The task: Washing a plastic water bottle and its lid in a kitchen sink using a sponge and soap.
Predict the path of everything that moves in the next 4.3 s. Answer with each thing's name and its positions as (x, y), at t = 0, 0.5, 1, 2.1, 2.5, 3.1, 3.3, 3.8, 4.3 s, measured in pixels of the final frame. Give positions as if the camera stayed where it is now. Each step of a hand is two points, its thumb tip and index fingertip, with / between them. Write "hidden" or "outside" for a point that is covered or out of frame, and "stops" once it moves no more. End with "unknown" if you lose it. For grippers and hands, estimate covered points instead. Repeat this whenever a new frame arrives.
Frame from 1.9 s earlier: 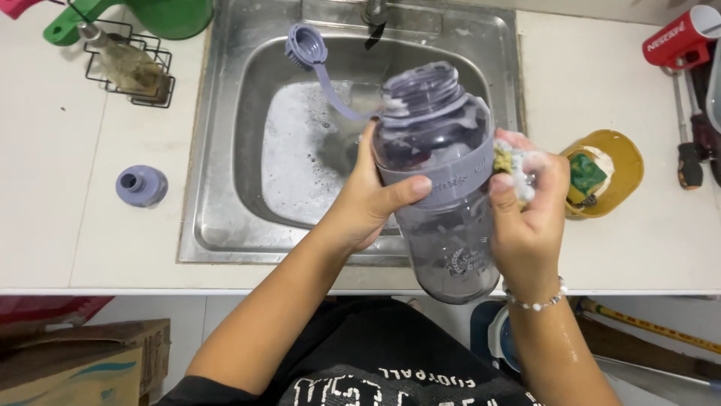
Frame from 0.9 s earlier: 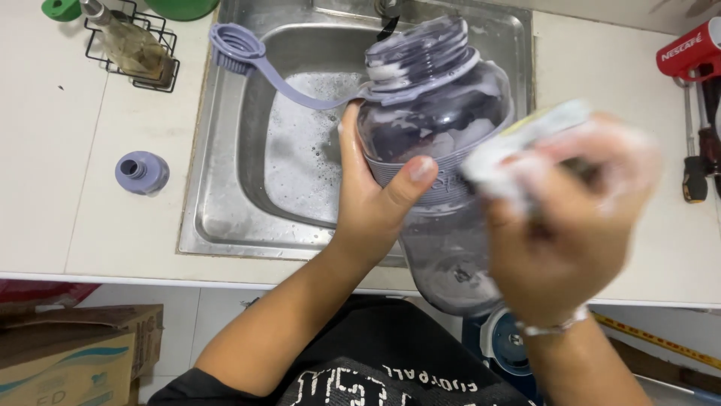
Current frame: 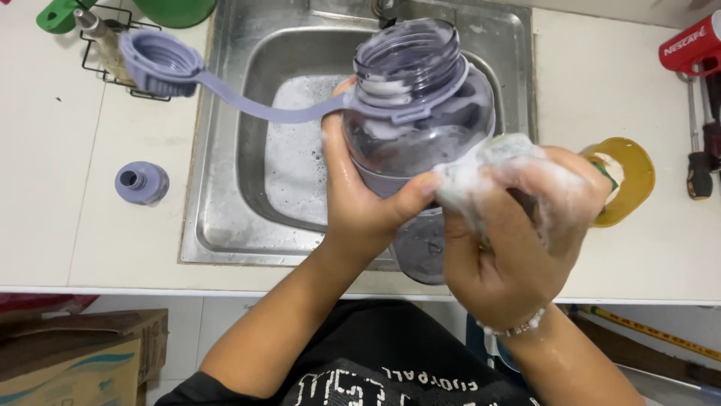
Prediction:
clear purple water bottle with tethered cap: (417, 147) (416, 140) (414, 138) (427, 179) (435, 204) (415, 187) (415, 190) (423, 167) (440, 181)
soapy yellow sponge: (490, 175) (492, 171) (485, 168) (539, 142) (594, 151) (493, 189) (512, 171) (483, 214) (557, 168)
left hand: (433, 185)/(360, 87) (435, 191)/(352, 82) (432, 187)/(346, 81) (412, 206)/(354, 95) (386, 210)/(368, 97) (397, 201)/(359, 103) (397, 209)/(353, 96) (420, 208)/(355, 102) (443, 224)/(357, 88)
right hand: (457, 184)/(486, 175) (450, 184)/(476, 178) (456, 182)/(472, 176) (527, 151)/(540, 145) (569, 163)/(579, 161) (462, 227)/(472, 214) (483, 196)/(494, 195) (452, 241)/(454, 241) (532, 187)/(555, 180)

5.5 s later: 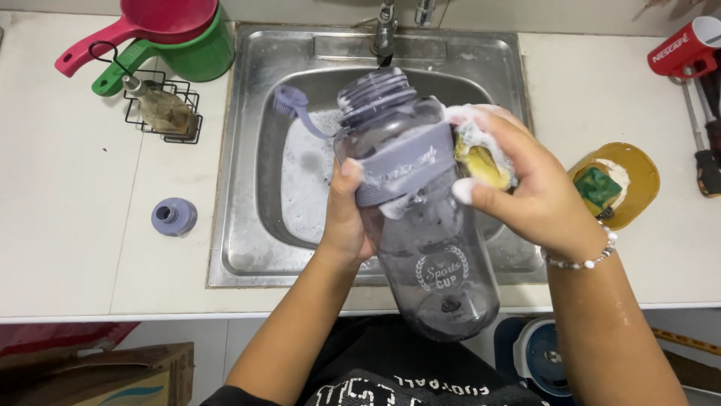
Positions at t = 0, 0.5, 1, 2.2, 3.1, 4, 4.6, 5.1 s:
clear purple water bottle with tethered cap: (415, 203) (422, 231) (424, 243) (414, 248) (388, 222) (437, 197) (430, 215) (429, 213)
soapy yellow sponge: (481, 156) (474, 229) (469, 248) (466, 265) (438, 242) (498, 162) (493, 152) hidden
left hand: (356, 165)/(387, 125) (413, 272)/(391, 177) (416, 289)/(410, 200) (403, 295)/(399, 199) (413, 262)/(355, 185) (411, 185)/(385, 135) (398, 216)/(406, 155) (385, 215)/(396, 146)
right hand: (462, 186)/(458, 120) (452, 246)/(461, 205) (445, 278)/(460, 225) (459, 247)/(444, 221) (429, 251)/(439, 204) (497, 134)/(465, 136) (490, 150)/(466, 125) (472, 183)/(447, 186)

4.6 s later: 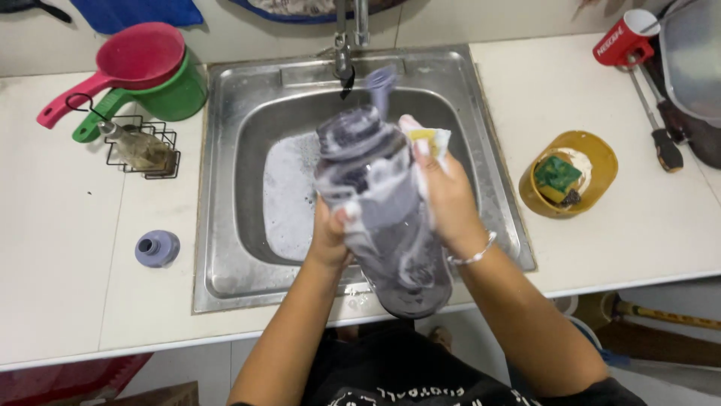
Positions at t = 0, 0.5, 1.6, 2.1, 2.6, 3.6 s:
clear purple water bottle with tethered cap: (381, 212) (384, 211) hidden hidden (299, 359) (360, 127)
soapy yellow sponge: (428, 147) hidden (588, 131) hidden hidden hidden
yellow plastic dish soap tub: (569, 174) (569, 174) (571, 131) outside hidden hidden
chrome faucet handle: (342, 63) (342, 63) (342, 63) (342, 63) (321, 77) (325, 88)
right hand: (420, 145)/(404, 126) (428, 179)/(410, 186) (579, 159)/(569, 167) outside (294, 107)/(297, 87) (346, 90)/(377, 98)

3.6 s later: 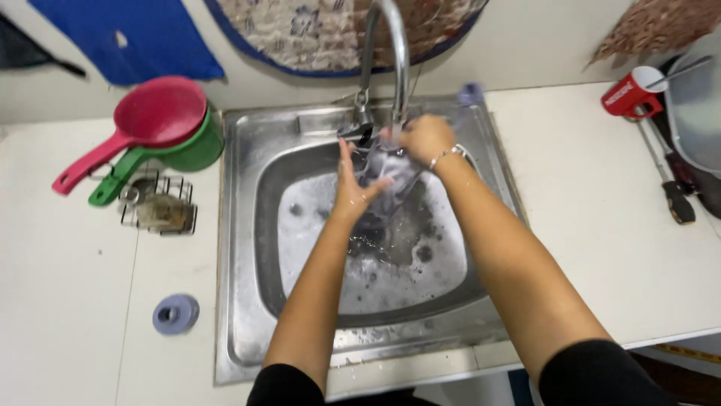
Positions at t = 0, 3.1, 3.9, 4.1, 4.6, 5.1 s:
clear purple water bottle with tethered cap: (389, 180) hidden (373, 211) (364, 210) (386, 222) (359, 216)
left hand: (391, 184)/(339, 141) (412, 168)/(393, 122) (320, 274)/(312, 250) (332, 275)/(328, 256) (334, 277)/(329, 261) (320, 259)/(308, 247)
right hand: (378, 146)/(405, 151) (398, 155)/(419, 153) (363, 181)/(398, 182) (357, 171)/(394, 181) (362, 181)/(395, 183) (395, 164)/(411, 188)

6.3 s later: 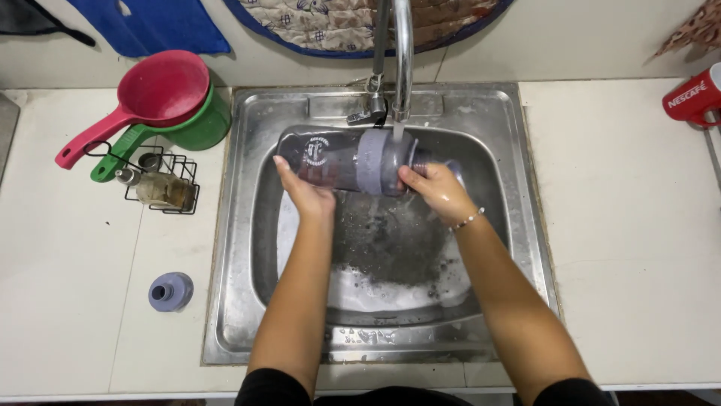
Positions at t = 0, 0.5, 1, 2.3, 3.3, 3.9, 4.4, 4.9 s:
clear purple water bottle with tethered cap: (349, 161) (364, 170) (391, 174) (415, 175) (433, 175) (411, 174) (366, 165) (369, 170)
left hand: (277, 158)/(293, 150) (322, 171)/(357, 171) (405, 203)/(364, 136) (333, 155)/(362, 156) (377, 130)/(373, 120) (412, 174)/(407, 124) (296, 128)/(310, 125) (327, 192)/(351, 182)
right hand: (409, 164)/(403, 179) (380, 202)/(395, 184) (380, 158)/(404, 150) (470, 183)/(480, 144) (464, 221)/(506, 168) (446, 172)/(417, 175) (444, 166)/(425, 193) (388, 162)/(391, 126)

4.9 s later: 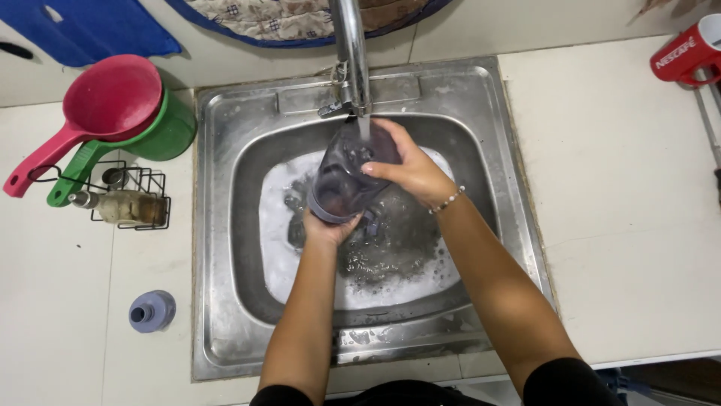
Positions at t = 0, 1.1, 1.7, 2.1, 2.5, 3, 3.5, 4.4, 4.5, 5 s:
clear purple water bottle with tethered cap: (351, 169) (365, 171) (361, 168) (362, 157) (361, 150) (365, 160) (360, 164) (366, 160) (366, 163) (359, 159)
left hand: (312, 193)/(337, 179) (317, 191)/(340, 176) (312, 188)/(337, 172) (313, 180)/(344, 172) (298, 171)/(344, 184) (313, 178)/(346, 196) (303, 178)/(340, 188) (314, 169)/(349, 190) (314, 168)/(348, 189) (305, 166)/(341, 184)
right hand: (368, 164)/(370, 123) (381, 153)/(376, 131) (381, 145)/(375, 126) (376, 130)/(385, 116) (376, 120)/(366, 102) (380, 134)/(376, 128) (370, 146)/(366, 123) (375, 154)/(386, 113) (375, 161)/(384, 116) (381, 150)/(381, 111)

